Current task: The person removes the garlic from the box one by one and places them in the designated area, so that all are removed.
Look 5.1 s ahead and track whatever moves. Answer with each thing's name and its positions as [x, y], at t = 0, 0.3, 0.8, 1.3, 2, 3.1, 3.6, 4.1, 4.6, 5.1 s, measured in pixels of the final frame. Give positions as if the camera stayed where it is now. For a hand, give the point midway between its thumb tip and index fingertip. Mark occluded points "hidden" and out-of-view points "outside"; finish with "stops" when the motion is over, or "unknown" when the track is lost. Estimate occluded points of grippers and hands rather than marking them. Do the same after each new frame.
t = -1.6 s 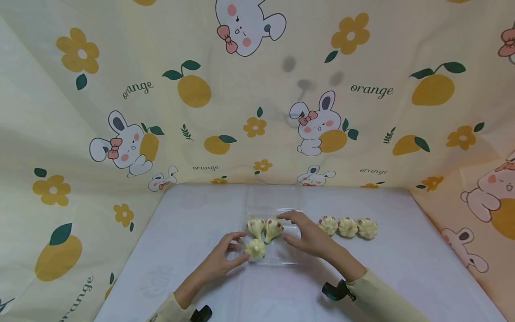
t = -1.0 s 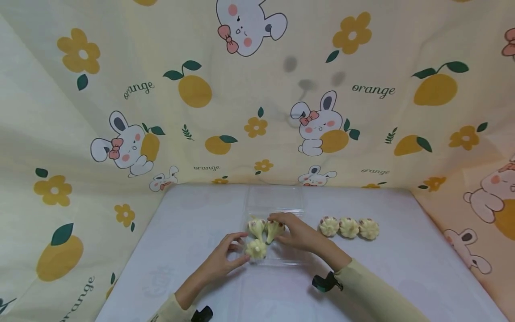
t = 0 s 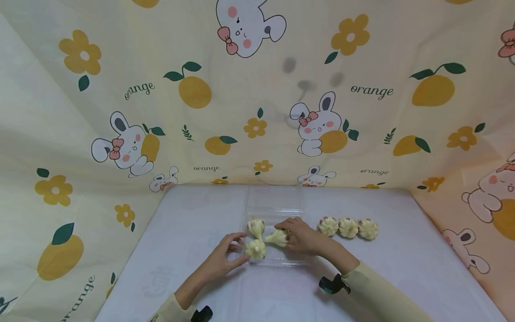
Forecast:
pale garlic bulb: [278, 238] [279, 236] [284, 232] [300, 230] [331, 236] [335, 248] stops
right hand: [286, 235] [285, 236] [289, 232] [304, 231] [333, 238] [336, 249] [335, 246] [335, 245] [327, 235] [297, 241]

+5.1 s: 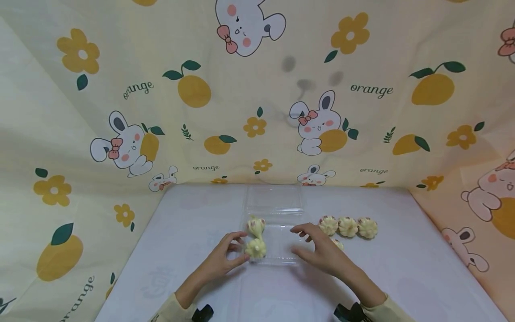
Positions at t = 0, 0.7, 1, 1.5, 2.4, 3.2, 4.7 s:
pale garlic bulb: [256, 249] [256, 249] [256, 249] [256, 249] [267, 240] [292, 227] [349, 230]
right hand: [297, 240] [268, 243] [263, 244] [261, 247] [269, 240] [294, 225] [345, 226]

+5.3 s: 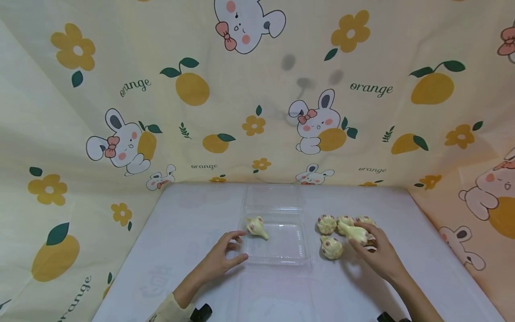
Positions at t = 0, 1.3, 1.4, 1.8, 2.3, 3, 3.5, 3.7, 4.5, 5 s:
pale garlic bulb: [356, 234] [354, 244] stops
right hand: [356, 232] [356, 239] [355, 239] [361, 236] [336, 228] [288, 227] [269, 225] [266, 224] [260, 224] [258, 226]

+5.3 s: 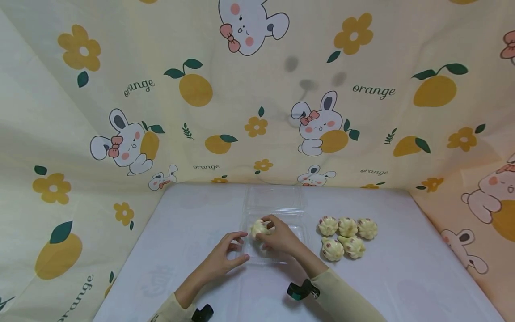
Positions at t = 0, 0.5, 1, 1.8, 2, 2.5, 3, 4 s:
pale garlic bulb: [260, 229] [269, 227] [286, 228] [329, 228] [339, 232] [359, 238] [373, 241] [375, 249]
right hand: [263, 228] [271, 220] [289, 223] [331, 225] [343, 226] [364, 234] [378, 239] [380, 247]

